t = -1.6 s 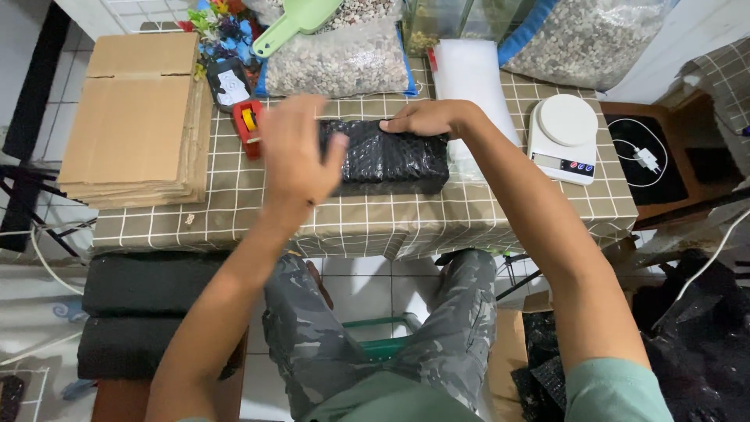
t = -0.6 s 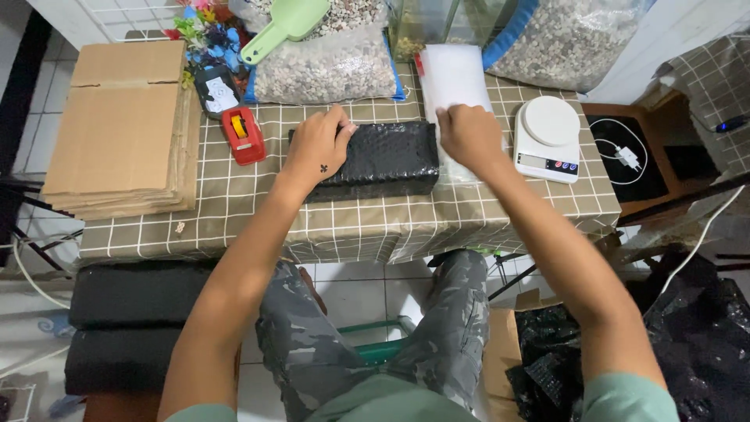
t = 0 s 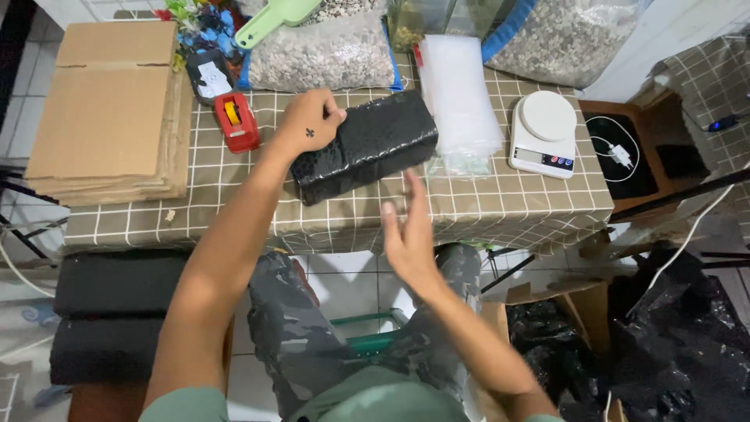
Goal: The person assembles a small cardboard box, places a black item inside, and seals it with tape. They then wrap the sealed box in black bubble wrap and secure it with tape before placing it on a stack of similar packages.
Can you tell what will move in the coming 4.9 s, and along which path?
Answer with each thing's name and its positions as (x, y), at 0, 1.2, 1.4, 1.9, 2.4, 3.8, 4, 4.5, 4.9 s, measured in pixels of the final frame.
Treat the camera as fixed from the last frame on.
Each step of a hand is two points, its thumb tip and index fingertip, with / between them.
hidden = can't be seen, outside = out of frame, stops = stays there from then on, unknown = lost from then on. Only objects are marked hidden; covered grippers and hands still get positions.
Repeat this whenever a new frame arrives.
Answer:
left hand: (341, 113)/(335, 119) (365, 166)/(363, 172) (344, 179)/(335, 168) (345, 173)/(347, 155) (355, 167)/(356, 156) (359, 173)/(354, 127) (354, 173)/(356, 134) (352, 163)/(350, 151) (347, 162)/(346, 151)
right hand: (386, 201)/(402, 166) (376, 199)/(358, 151) (383, 186)/(361, 146) (379, 176)/(375, 152) (372, 164)/(372, 146) (366, 165)/(366, 140) (368, 169)/(368, 141) (373, 164)/(370, 147) (369, 161)/(370, 152)

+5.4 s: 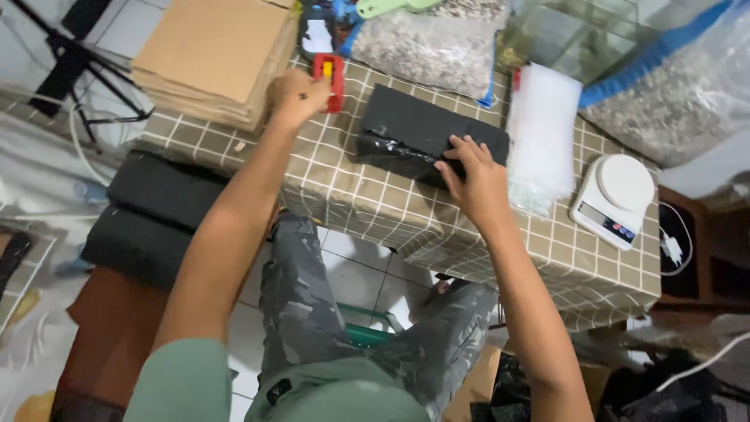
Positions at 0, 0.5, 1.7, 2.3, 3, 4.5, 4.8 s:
piece of clear tape: hidden hidden (324, 118) (440, 170) (440, 161) hidden hidden
left hand: (326, 77)/(323, 95) (329, 93)/(324, 93) (327, 113)/(325, 114) (436, 165)/(433, 164) (433, 168)/(432, 152) (440, 161)/(421, 146) (443, 161)/(445, 155)

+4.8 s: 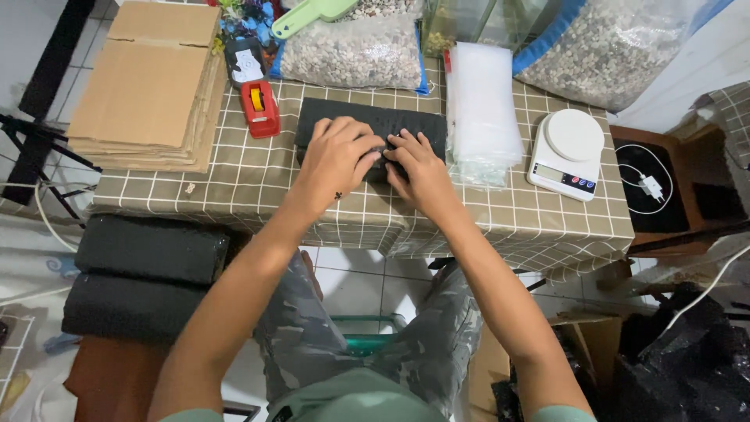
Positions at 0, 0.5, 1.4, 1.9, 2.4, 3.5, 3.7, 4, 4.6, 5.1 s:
black bubble-wrapped box: (371, 137) (375, 139) (374, 138) (188, 216) (124, 264) (150, 247) (148, 242) (151, 241) (156, 230) (151, 229)
left hand: (375, 152)/(377, 146) (376, 163)/(379, 152) (351, 239)/(353, 218) (181, 291)/(169, 265) (36, 287)/(64, 301) (62, 226)/(77, 248) (59, 221)/(72, 249) (53, 220)/(70, 247) (49, 220)/(76, 240) (20, 225)/(46, 230)
right hand: (388, 167)/(386, 158) (388, 167)/(384, 157) (365, 183)/(354, 95) (176, 294)/(147, 197) (153, 314)/(163, 240) (197, 246)/(188, 251) (205, 249)/(190, 251) (203, 252)/(196, 256) (197, 250)/(191, 249) (194, 252)/(207, 241)

